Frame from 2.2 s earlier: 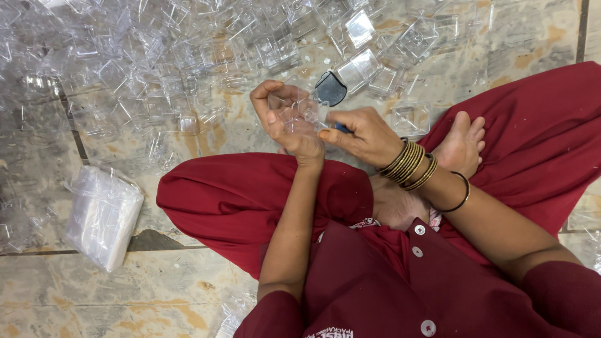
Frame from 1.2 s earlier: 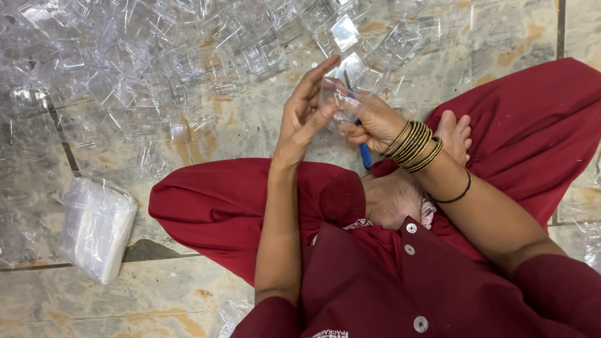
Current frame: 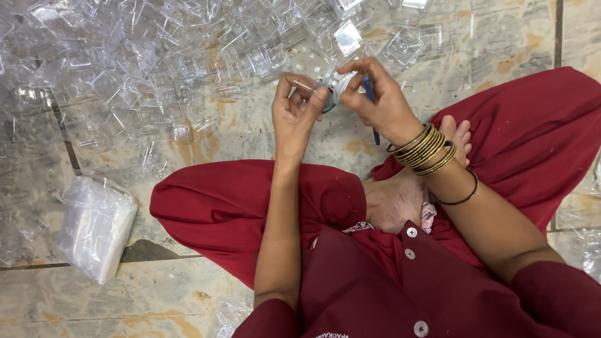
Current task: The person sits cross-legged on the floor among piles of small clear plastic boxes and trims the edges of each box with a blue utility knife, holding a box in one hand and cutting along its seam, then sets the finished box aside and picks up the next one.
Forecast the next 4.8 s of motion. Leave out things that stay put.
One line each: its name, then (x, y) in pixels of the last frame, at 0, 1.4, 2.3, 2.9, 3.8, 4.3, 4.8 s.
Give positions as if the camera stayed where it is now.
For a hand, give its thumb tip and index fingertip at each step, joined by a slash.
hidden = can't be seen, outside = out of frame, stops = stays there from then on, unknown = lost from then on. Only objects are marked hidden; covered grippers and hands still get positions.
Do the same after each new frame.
clear plastic box: (317, 91) (315, 115) (299, 120) (296, 124) (309, 123) (303, 111) (321, 93)
blue utility knife: (371, 103) (350, 132) (340, 130) (337, 136) (357, 131) (353, 118) (379, 96)
left hand: (324, 91)/(310, 86) (320, 91)/(316, 88) (267, 107)/(285, 88) (264, 117)/(275, 95) (297, 112)/(305, 92) (267, 84)/(298, 81) (330, 96)/(319, 76)
right hand: (346, 92)/(345, 72) (325, 153)/(359, 140) (313, 150)/(334, 134) (312, 146)/(331, 137) (332, 121)/(333, 132) (328, 128)/(326, 114) (351, 91)/(349, 91)

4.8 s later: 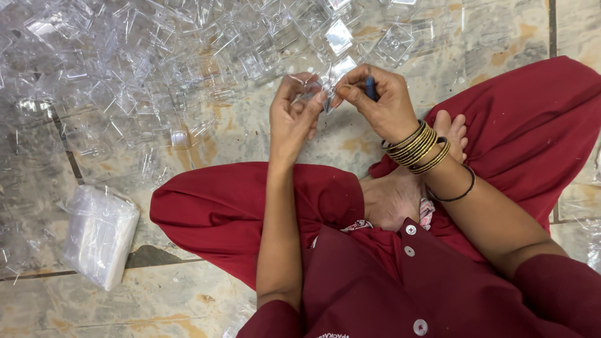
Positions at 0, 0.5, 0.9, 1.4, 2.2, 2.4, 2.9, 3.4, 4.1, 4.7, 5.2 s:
clear plastic box: (313, 91) (317, 89) (305, 90) (328, 94) (343, 101) (341, 99) (341, 106) (326, 117) (333, 119) (302, 112) (325, 133)
blue utility knife: (371, 92) (371, 98) (359, 103) (382, 86) (389, 84) (389, 82) (385, 89) (367, 99) (368, 99) (351, 101) (358, 112)
left hand: (321, 94)/(310, 75) (305, 86)/(304, 103) (326, 100)/(280, 53) (335, 118)/(318, 73) (345, 131)/(330, 77) (339, 125)/(330, 74) (314, 94)/(344, 78) (304, 86)/(321, 97) (313, 89)/(324, 107) (281, 93)/(307, 78) (313, 88)/(336, 91)
right hand: (342, 88)/(341, 88) (347, 85)/(342, 97) (336, 97)/(334, 89) (346, 86)/(347, 77) (355, 82)/(350, 73) (362, 71)/(348, 70) (360, 115)/(362, 93) (338, 117)/(344, 100) (340, 105)/(353, 104) (332, 111)/(330, 92) (336, 149)/(317, 105)

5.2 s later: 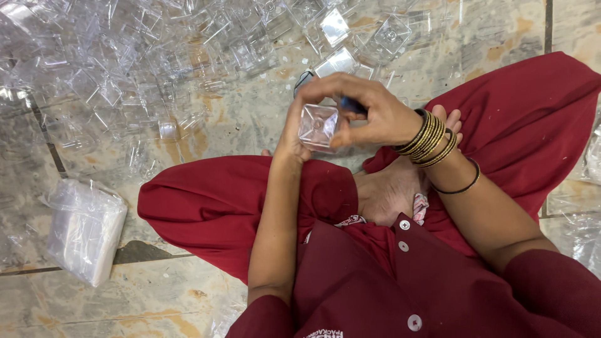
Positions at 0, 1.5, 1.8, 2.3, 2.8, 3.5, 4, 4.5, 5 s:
clear plastic box: (318, 126) (303, 96) (308, 97) (309, 102) (309, 102) (313, 103) (318, 95) (333, 104) (345, 80)
blue utility knife: (353, 105) (360, 84) (360, 84) (361, 85) (362, 81) (365, 79) (362, 100) (379, 74) (383, 72)
left hand: (307, 80)/(330, 83) (272, 70)/(302, 78) (279, 68)/(307, 78) (279, 71)/(301, 83) (282, 73)/(303, 83) (282, 72)/(305, 84) (283, 71)/(328, 83) (304, 78)/(335, 95) (338, 92)/(341, 91)
right hand: (330, 143)/(311, 97) (341, 105)/(324, 83) (340, 107)/(328, 86) (341, 108)/(327, 86) (340, 105)/(327, 84) (342, 100)/(327, 77) (332, 117)/(317, 95) (349, 77)/(346, 64) (356, 64)/(356, 82)

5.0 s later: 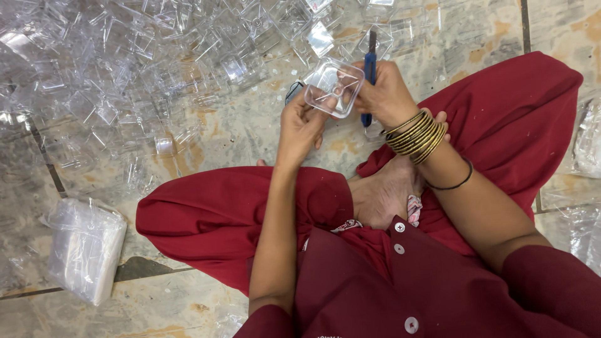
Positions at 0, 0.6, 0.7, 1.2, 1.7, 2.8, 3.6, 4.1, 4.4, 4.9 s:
clear plastic box: (333, 88) (333, 89) (328, 90) (315, 91) (327, 94) (286, 118) (282, 125) stops
blue utility knife: (369, 79) (359, 91) (359, 92) (360, 85) (371, 77) (338, 94) (346, 111) (349, 106) (346, 109) (348, 114)
left hand: (327, 99)/(330, 99) (312, 96)/(319, 106) (303, 92)/(317, 102) (333, 113)/(298, 65) (345, 113)/(316, 79) (259, 118)/(281, 97) (283, 119)/(279, 100) (284, 119)/(283, 103) (279, 121)/(281, 102) (275, 116)/(277, 99)
right hand: (343, 73)/(344, 89) (335, 81)/(337, 100) (330, 83)/(336, 103) (333, 81)/(331, 86) (337, 76)/(340, 64) (332, 98)/(325, 92) (310, 147)/(331, 118) (309, 147)/(335, 116) (309, 149)/(332, 112) (304, 143)/(332, 127)

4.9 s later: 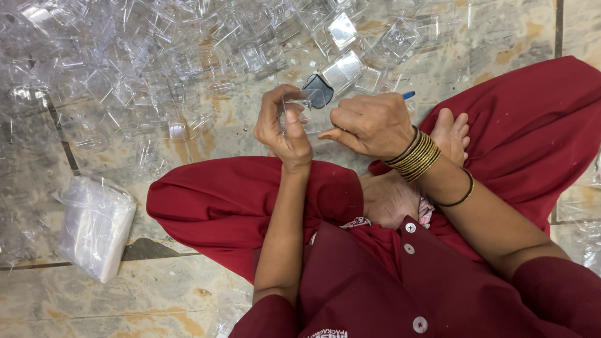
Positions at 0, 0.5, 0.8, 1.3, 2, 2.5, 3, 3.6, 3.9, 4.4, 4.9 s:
clear plastic box: (298, 116) (308, 123) (301, 118) (315, 98) (311, 111) (304, 111) (307, 108) (316, 106) (314, 110) (307, 112) (309, 107)
blue utility knife: (366, 111) (375, 95) (367, 104) (370, 102) (358, 97) (371, 108) (371, 106) (357, 113) (358, 97) (373, 108) (373, 107)
left hand: (293, 108)/(295, 90) (321, 115)/(307, 95) (306, 108)/(301, 92) (290, 92)/(299, 76) (297, 110)/(310, 90) (302, 104)/(305, 89) (299, 102)/(304, 85) (300, 99)/(313, 77) (294, 104)/(310, 83) (303, 97)/(303, 81) (292, 103)/(304, 81)
right hand: (320, 137)/(349, 123) (329, 144)/(350, 105) (325, 141)/(348, 108) (333, 114)/(355, 109) (338, 122)/(347, 100) (324, 138)/(354, 115) (326, 130)/(352, 113) (335, 113)/(338, 114) (336, 123)/(351, 103) (324, 133)/(355, 116) (326, 128)/(353, 113)

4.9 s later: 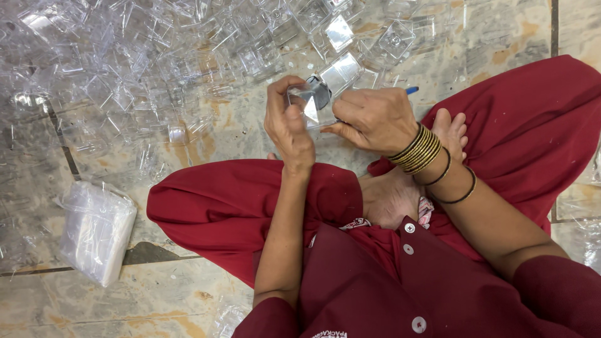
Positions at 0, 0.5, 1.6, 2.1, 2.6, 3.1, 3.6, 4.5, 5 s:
clear plastic box: (306, 109) (315, 100) (305, 112) (303, 112) (308, 119) (305, 114) (313, 99) (307, 110) (342, 79)
blue utility knife: (370, 108) (359, 92) (367, 110) (369, 111) (373, 105) (369, 107) (355, 97) (371, 113) hidden
left hand: (288, 106)/(301, 84) (322, 105)/(306, 63) (295, 121)/(301, 84) (290, 124)/(296, 85) (322, 126)/(303, 93) (288, 125)/(298, 87) (297, 98)/(295, 64) (291, 111)/(301, 81) (343, 64)/(325, 45)
right hand: (324, 130)/(351, 114) (333, 126)/(350, 100) (324, 137)/(354, 114) (321, 139)/(354, 119) (323, 144)/(347, 117) (323, 136)/(348, 113) (327, 126)/(344, 101) (324, 133)/(352, 118) unknown

